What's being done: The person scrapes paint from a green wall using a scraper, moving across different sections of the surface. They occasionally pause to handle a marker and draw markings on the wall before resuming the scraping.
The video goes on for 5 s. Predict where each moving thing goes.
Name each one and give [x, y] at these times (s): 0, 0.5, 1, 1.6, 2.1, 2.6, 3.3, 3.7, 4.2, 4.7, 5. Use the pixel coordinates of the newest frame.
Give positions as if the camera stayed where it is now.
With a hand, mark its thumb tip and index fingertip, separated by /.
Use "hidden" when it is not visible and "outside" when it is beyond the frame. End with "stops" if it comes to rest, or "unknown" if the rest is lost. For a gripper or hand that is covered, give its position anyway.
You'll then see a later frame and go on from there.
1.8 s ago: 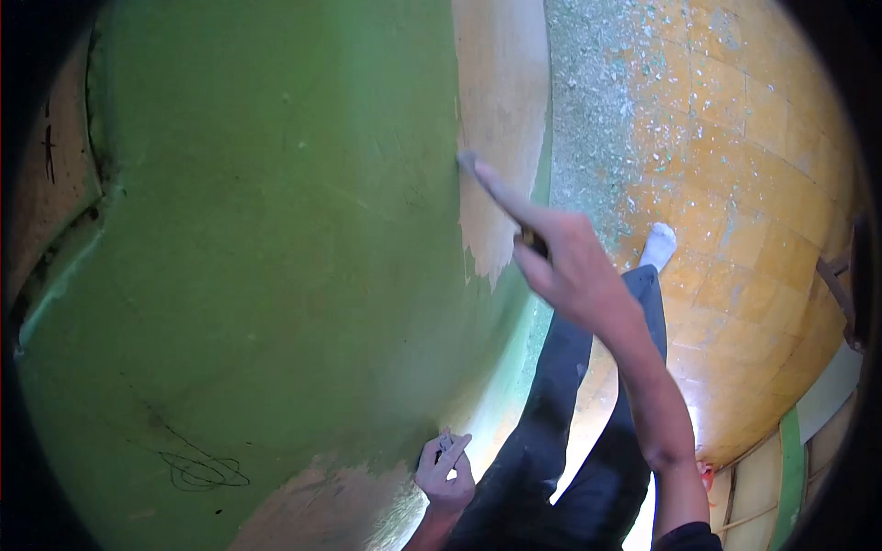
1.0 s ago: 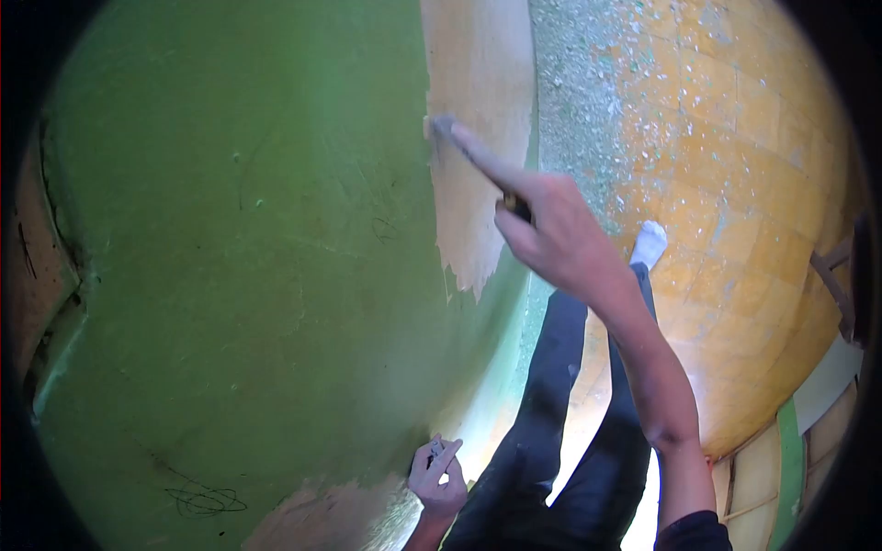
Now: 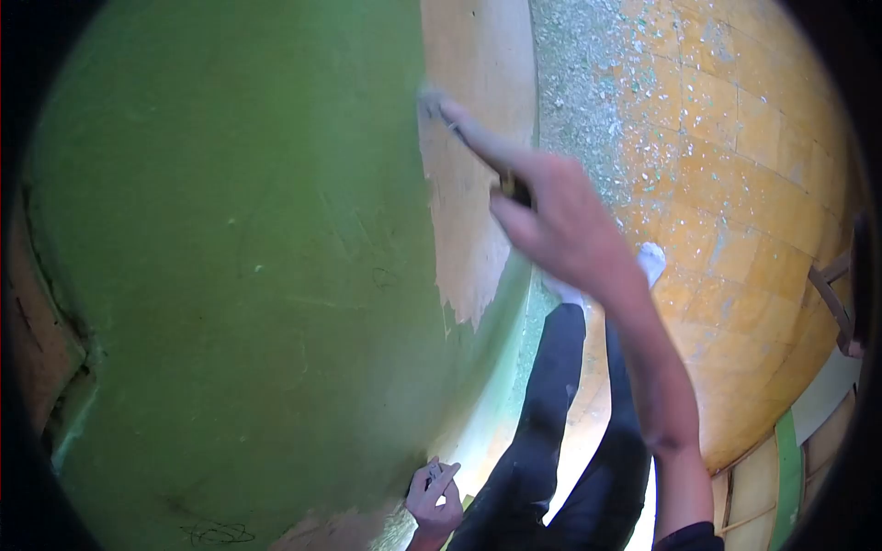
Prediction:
metal scraper with dark handle: [496, 169] [495, 214] [501, 142] [504, 107] [505, 54] [509, 197] [487, 261] [488, 274] [652, 204] [736, 522] hidden
small grey marker: [433, 474] [433, 472] [434, 473] [433, 474] [434, 472] [432, 474] [433, 472] [432, 473] [432, 493] [493, 477] [510, 476]
left hand: [445, 476]/[456, 465] [446, 478]/[456, 466] [445, 478]/[456, 466] [445, 479]/[456, 466] [444, 477]/[456, 466] [445, 479]/[457, 467] [446, 477]/[457, 464] [446, 479]/[457, 469] [444, 499]/[451, 489] [499, 480]/[506, 471] [557, 436]/[547, 400]
right hand: [522, 197]/[455, 107] [507, 229]/[451, 132] [520, 145]/[450, 46] [520, 138]/[452, 41] [526, 86]/[446, 0] [518, 194]/[452, 98] [495, 263]/[460, 171] [493, 261]/[460, 165] [639, 212]/[645, 158] [738, 507]/[748, 498] unknown

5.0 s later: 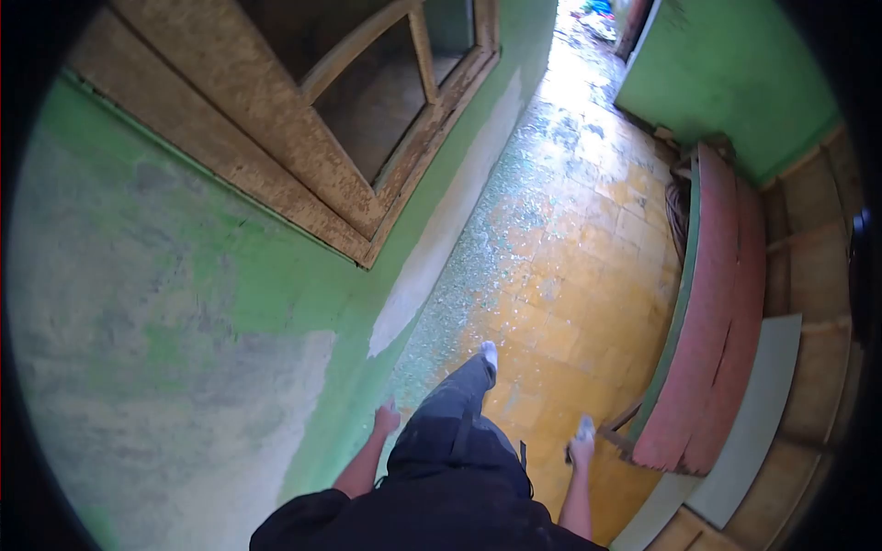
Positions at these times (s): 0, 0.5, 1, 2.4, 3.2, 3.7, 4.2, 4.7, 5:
metal scraper with dark handle: [579, 439] [643, 342] [533, 195] [465, 371] [390, 326] [394, 321] [391, 325] [392, 323] [385, 335]
small grey marker: [374, 405] [418, 345] [471, 269] [463, 263] [470, 253] [469, 244] [468, 237] [447, 239] [448, 244]
left hand: [393, 411]/[391, 394] [437, 348]/[434, 347] [472, 260]/[473, 271] [453, 367]/[446, 383] [393, 324]/[374, 338] [399, 316]/[377, 328] [395, 323]/[375, 334] [395, 318]/[375, 332] [390, 332]/[369, 346]
right hand: [574, 444]/[585, 425] [643, 336]/[639, 334] [545, 201]/[522, 189] [452, 270]/[452, 266] [465, 258]/[465, 255] [465, 250]/[465, 247] [466, 243]/[465, 240] [452, 243]/[450, 242] [453, 248]/[452, 247]

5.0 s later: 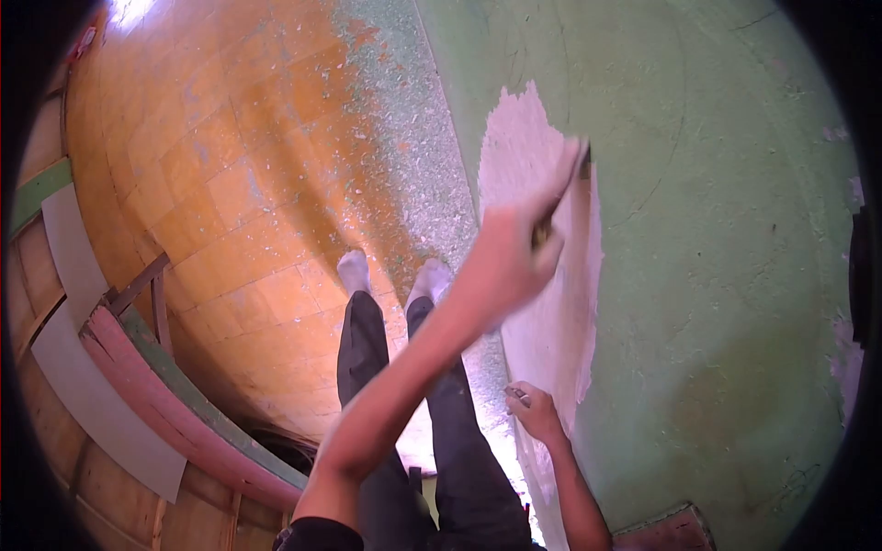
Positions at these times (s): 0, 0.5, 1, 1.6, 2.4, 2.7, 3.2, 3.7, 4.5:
metal scraper with dark handle: [549, 223] [542, 243] [546, 267] [540, 234] [551, 277] [533, 300] [559, 252] [555, 345] [561, 260]
left hand: [538, 242]/[569, 150] [530, 260]/[567, 173] [536, 265]/[572, 174] [537, 246]/[571, 156] [544, 269]/[587, 191] [537, 294]/[574, 228] [551, 259]/[583, 172] [553, 329]/[582, 255] [548, 270]/[578, 175]

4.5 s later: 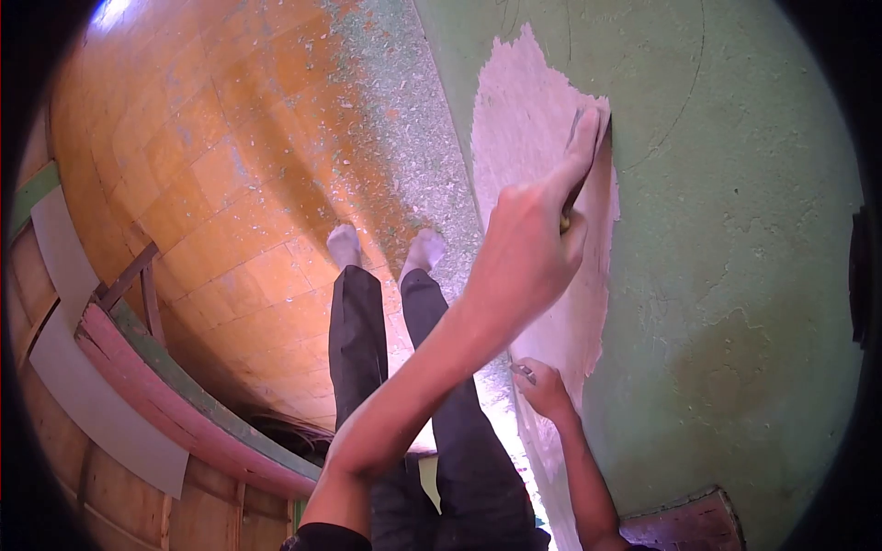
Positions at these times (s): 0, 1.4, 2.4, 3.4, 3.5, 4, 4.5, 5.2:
metal scraper with dark handle: [569, 209] [570, 290] [573, 350] [559, 346] [562, 355] [301, 359] [264, 464] hidden
left hand: [554, 222]/[584, 113] [560, 292]/[598, 194] [573, 350]/[598, 276] [546, 355]/[581, 287] [558, 364]/[587, 293] [307, 369]/[295, 340] [260, 456]/[265, 456] unknown
right hand: [516, 378]/[517, 366] [521, 373]/[522, 360] [529, 369]/[531, 353] [517, 374]/[528, 343] [520, 372]/[531, 346] [515, 388]/[518, 381] [467, 420]/[481, 400] unknown

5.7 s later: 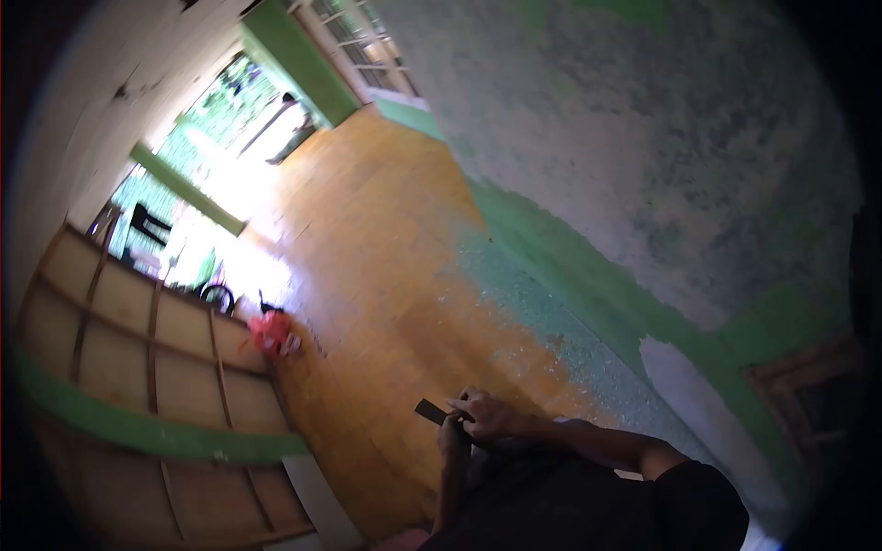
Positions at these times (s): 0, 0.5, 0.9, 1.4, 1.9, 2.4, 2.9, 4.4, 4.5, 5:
metal scraper with dark handle: [453, 426] [534, 312] [612, 336] [659, 401] [669, 365] [672, 368] [681, 377] [688, 383] [685, 379] [690, 387]
small grey marker: [463, 399] [542, 372] [595, 349] [646, 322] [653, 322] stops
left hand: [456, 411]/[463, 404] [540, 301]/[556, 301] [597, 311]/[603, 320] [635, 328]/[645, 332] [644, 323]/[652, 331] stops
right hand: [464, 421]/[449, 401] [532, 325]/[560, 293] [598, 335]/[632, 321] [667, 397]/[678, 401] [674, 360]/[682, 366] [675, 362]/[686, 367] [684, 371]/[693, 375] [691, 378]/[701, 383] [690, 376]/[700, 382] [696, 384]/[704, 386]

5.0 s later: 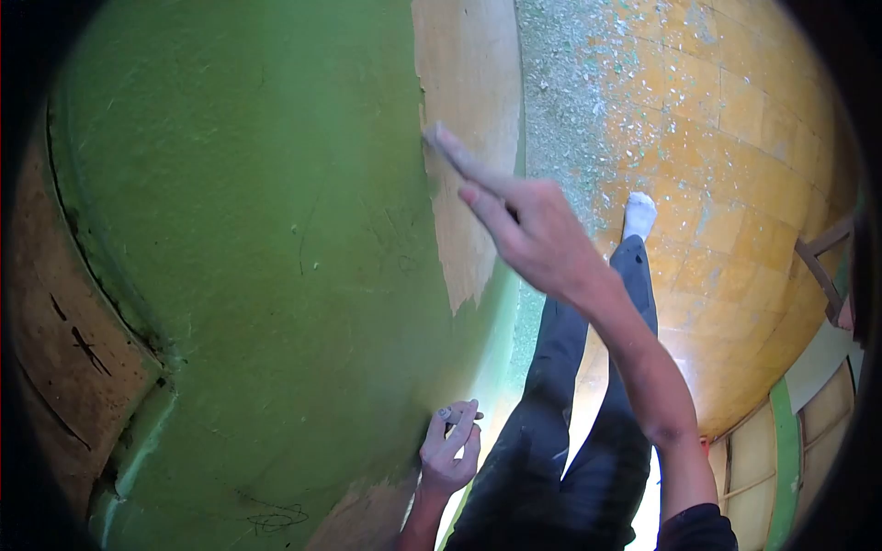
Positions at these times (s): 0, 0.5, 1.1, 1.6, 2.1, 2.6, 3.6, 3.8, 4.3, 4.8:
metal scraper with dark handle: [498, 198] [498, 144] [493, 77] [510, 142] [497, 70] [533, 195] [495, 357] stops
right hand: [470, 188]/[444, 131] [472, 159]/[450, 115] [458, 60]/[431, 8] [464, 106]/[435, 55] [458, 65]/[431, 16] [511, 191]/[518, 124] [510, 373]/[474, 325] [494, 369]/[472, 320] [499, 358]/[468, 310] [500, 361]/[465, 318]

